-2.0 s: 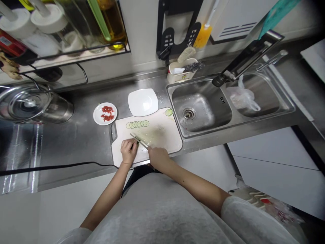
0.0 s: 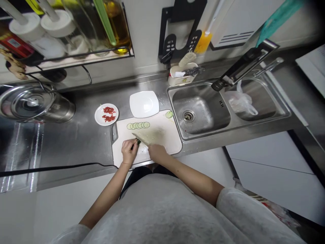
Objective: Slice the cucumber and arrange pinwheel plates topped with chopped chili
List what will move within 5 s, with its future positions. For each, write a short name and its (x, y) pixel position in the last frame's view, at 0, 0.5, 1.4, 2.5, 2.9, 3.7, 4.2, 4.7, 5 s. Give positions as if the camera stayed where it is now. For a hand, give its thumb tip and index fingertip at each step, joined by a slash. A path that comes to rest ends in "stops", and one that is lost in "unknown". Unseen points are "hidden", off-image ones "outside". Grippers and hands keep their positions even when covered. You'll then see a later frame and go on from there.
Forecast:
kitchen knife: (144, 142) (144, 143) (156, 140) (157, 148) (160, 151) (151, 152) stops
dark green cucumber: (137, 143) (134, 146) (113, 131) (112, 136) stops
cucumber slice: hidden hidden hidden (144, 146) (139, 142) stops
left hand: (137, 142)/(137, 141) (126, 141)/(125, 137) (117, 133)/(111, 130) (144, 144)/(143, 142) (139, 140)/(137, 140) (138, 145)/(136, 140) stops
right hand: (151, 151)/(150, 150) (150, 150)/(151, 149) (161, 146)/(161, 148) (164, 153)/(161, 141) (170, 156)/(167, 145) (157, 157)/(158, 156) (156, 158)/(157, 157) (159, 160)/(156, 157) (159, 160)/(156, 158)

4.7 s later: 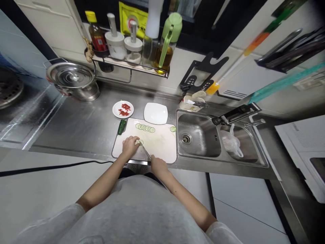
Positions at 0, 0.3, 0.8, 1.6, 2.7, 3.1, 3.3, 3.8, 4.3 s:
kitchen knife: (148, 153) (148, 153) (152, 157) (157, 154) (167, 154) (166, 151) (161, 151) (150, 152) (148, 151)
cucumber slice: (140, 142) (140, 143) (142, 143) (131, 140) (128, 141) (128, 141) hidden hidden hidden
cucumber slice: (152, 130) (152, 130) (152, 130) (152, 130) (153, 130) (152, 136) (143, 141) stops
left hand: (139, 143)/(139, 139) (139, 143)/(139, 139) (139, 141)/(141, 140) (128, 140)/(130, 138) (153, 129)/(154, 128) (151, 134)/(151, 134) (142, 138)/(142, 138) (136, 139)/(138, 138) (137, 139)/(139, 138)
right hand: (154, 163)/(152, 160) (154, 162)/(152, 160) (159, 166)/(157, 164) (161, 160)/(161, 162) (170, 159)/(169, 161) (169, 158)/(169, 159) (164, 158)/(164, 159) (154, 159)/(154, 159) (153, 159)/(152, 159)

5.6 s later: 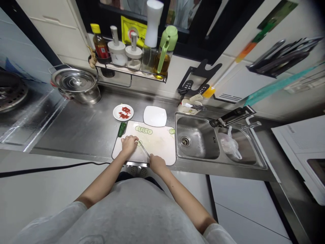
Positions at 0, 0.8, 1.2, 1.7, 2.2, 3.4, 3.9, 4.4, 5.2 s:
kitchen knife: (146, 152) (158, 153) (157, 153) (158, 153) (162, 151) (149, 155) (147, 154) (146, 152) (145, 151)
cucumber slice: (139, 143) (141, 142) (132, 144) (129, 143) (129, 143) hidden hidden hidden hidden
cucumber slice: (150, 132) (150, 132) (150, 132) (150, 132) (150, 132) (140, 142) stops
left hand: (137, 141)/(138, 140) (139, 142)/(141, 142) (130, 142)/(131, 142) (127, 141)/(128, 139) (150, 131)/(151, 129) (136, 141)/(139, 140) stops
right hand: (152, 160)/(151, 159) (160, 161)/(160, 162) (159, 160)/(159, 162) (161, 160)/(160, 161) (165, 158)/(164, 157) (154, 163)/(154, 163) (153, 164)/(151, 163) (151, 161)/(150, 160) (151, 160)/(150, 159)

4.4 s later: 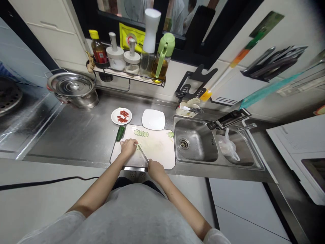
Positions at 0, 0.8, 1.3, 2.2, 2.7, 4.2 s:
kitchen knife: (145, 156) (144, 155) (155, 155) (154, 153) (157, 154) (149, 159)
cucumber slice: (139, 147) (139, 147) (139, 147) (129, 147) hidden hidden
cucumber slice: (146, 134) (146, 134) (146, 134) (146, 134) (146, 134) (140, 148)
left hand: (135, 145)/(138, 144) (134, 145)/(138, 144) (137, 145)/(137, 144) (128, 146)/(128, 146) (132, 143)/(132, 141) (136, 146)/(138, 145)
right hand: (151, 165)/(149, 164) (150, 164)/(149, 163) (158, 162)/(158, 162) (157, 161)/(158, 161) (160, 161)/(160, 160) (154, 167)/(154, 168)

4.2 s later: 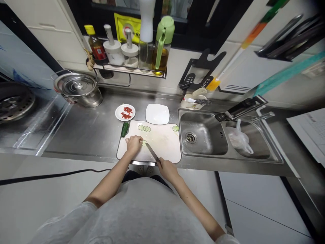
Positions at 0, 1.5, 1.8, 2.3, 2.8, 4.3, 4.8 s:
kitchen knife: (154, 154) (150, 152) (154, 152) (161, 153) (160, 152) (165, 150) (164, 149)
cucumber slice: (145, 143) (144, 143) (144, 143) (145, 143) (137, 145) (132, 143) (132, 143)
left hand: (141, 141)/(143, 141) (141, 142)/(143, 141) (140, 141)/(142, 140) (142, 142)/(144, 142) (137, 145)/(137, 144) (148, 128)/(148, 127) (148, 128)/(149, 129)
right hand: (159, 162)/(159, 162) (156, 160)/(155, 159) (158, 159)/(159, 160) (164, 160)/(164, 161) (163, 159)/(164, 160) (168, 157)/(167, 158) (167, 156)/(167, 157)

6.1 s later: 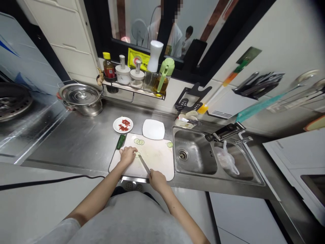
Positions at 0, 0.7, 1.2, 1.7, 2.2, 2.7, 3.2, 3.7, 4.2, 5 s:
kitchen knife: (146, 167) (144, 163) (143, 163) (153, 163) (155, 166) (155, 165) (159, 168) (155, 166) (148, 168) (145, 165)
cucumber slice: (137, 155) (137, 155) (137, 155) (138, 155) (129, 154) hidden hidden hidden hidden hidden
cucumber slice: (142, 142) (142, 142) (142, 142) (142, 142) (142, 142) (142, 142) (142, 142) (143, 153) (139, 155) (139, 156)
left hand: (134, 154)/(137, 153) (133, 153)/(137, 152) (133, 153)/(137, 152) (136, 154)/(136, 152) (129, 154)/(131, 153) (132, 149)/(133, 143) (141, 142)/(143, 141) (141, 151)/(141, 150) (135, 153)/(138, 152) (135, 153)/(138, 152)
right hand: (151, 175)/(150, 174) (150, 173)/(148, 171) (149, 173)/(148, 171) (156, 170)/(155, 171) (157, 173)/(157, 174) (158, 173)/(158, 174) (162, 176)/(161, 177) (158, 173)/(158, 175) (153, 176)/(152, 178) (150, 175)/(148, 175)

